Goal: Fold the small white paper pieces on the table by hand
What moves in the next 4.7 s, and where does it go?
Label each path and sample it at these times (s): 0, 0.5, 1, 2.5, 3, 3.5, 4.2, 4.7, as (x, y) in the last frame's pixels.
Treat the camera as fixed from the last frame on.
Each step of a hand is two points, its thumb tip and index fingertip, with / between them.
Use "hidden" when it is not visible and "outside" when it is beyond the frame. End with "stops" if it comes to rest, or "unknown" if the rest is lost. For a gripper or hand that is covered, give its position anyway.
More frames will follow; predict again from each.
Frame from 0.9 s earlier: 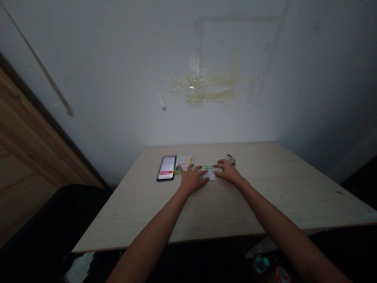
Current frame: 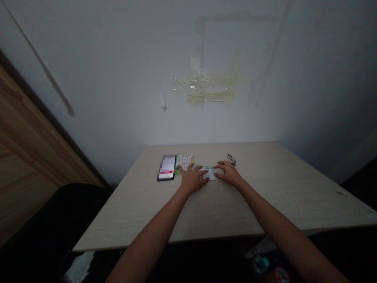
right hand: (215, 174)/(214, 168) (216, 180)/(213, 169) (215, 180)/(211, 173) (211, 177)/(211, 174) (212, 174)/(211, 175) (219, 173)/(213, 168) (215, 180)/(212, 172) (214, 177)/(212, 173)

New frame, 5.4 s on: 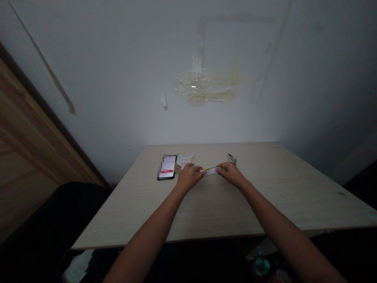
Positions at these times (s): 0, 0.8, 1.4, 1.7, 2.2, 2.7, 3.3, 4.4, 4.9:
left hand: (206, 172)/(203, 170) (204, 171)/(205, 170) (206, 173)/(207, 173) (207, 174)/(209, 173) (209, 175)/(210, 176) stops

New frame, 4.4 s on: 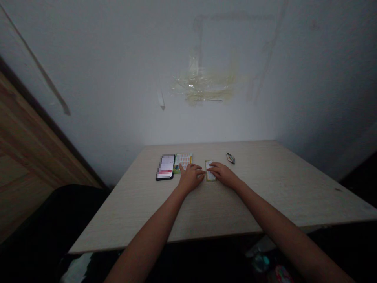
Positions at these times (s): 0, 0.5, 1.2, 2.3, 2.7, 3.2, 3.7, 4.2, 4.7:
right hand: (212, 172)/(207, 170) (212, 172)/(207, 170) (212, 173)/(210, 170) (214, 169)/(214, 168) (215, 171)/(214, 169) (216, 175)/(213, 170) (216, 181)/(213, 170) (216, 178)/(213, 170) (216, 170)/(213, 168)

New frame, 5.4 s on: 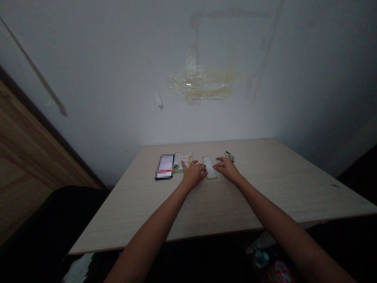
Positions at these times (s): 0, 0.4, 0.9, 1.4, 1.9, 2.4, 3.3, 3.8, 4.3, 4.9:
right hand: (215, 167)/(214, 166) (214, 166)/(213, 164) (214, 166)/(211, 160) (213, 167)/(211, 159) (214, 165)/(210, 163) (213, 166)/(210, 163) (215, 173)/(210, 164) (216, 178)/(211, 167) (217, 180)/(211, 167) (215, 171)/(213, 171)

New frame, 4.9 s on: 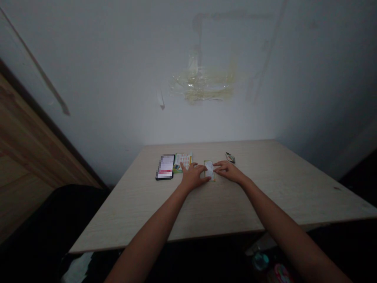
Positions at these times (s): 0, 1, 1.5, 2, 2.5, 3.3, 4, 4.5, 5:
right hand: (216, 172)/(214, 172) (215, 166)/(212, 161) (215, 166)/(212, 160) (214, 167)/(212, 164) (214, 171)/(212, 165) (215, 182)/(212, 167) (215, 169)/(212, 168) (214, 166)/(211, 163) (213, 165)/(211, 160)

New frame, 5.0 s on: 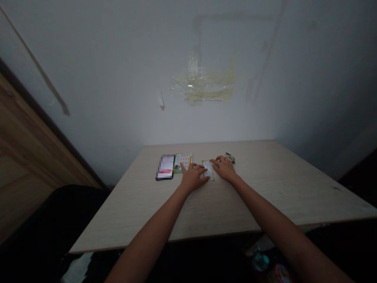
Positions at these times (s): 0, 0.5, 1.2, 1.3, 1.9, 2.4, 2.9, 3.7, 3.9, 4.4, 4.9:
left hand: (209, 178)/(208, 171) (203, 174)/(205, 170) (203, 174)/(204, 171) (203, 174)/(204, 171) (204, 173)/(203, 171) (202, 172)/(199, 162) (201, 170)/(194, 159) (204, 172)/(203, 168) (203, 173)/(204, 168) (206, 179)/(204, 170) (205, 182)/(204, 170)
right hand: (213, 165)/(211, 161) (210, 179)/(209, 168) (212, 174)/(209, 170) (212, 173)/(210, 170) (213, 170)/(213, 170) (215, 168)/(215, 168) (220, 166)/(219, 164) (217, 173)/(209, 167) (215, 173)/(209, 168) (214, 179)/(210, 169) (215, 181)/(210, 169)

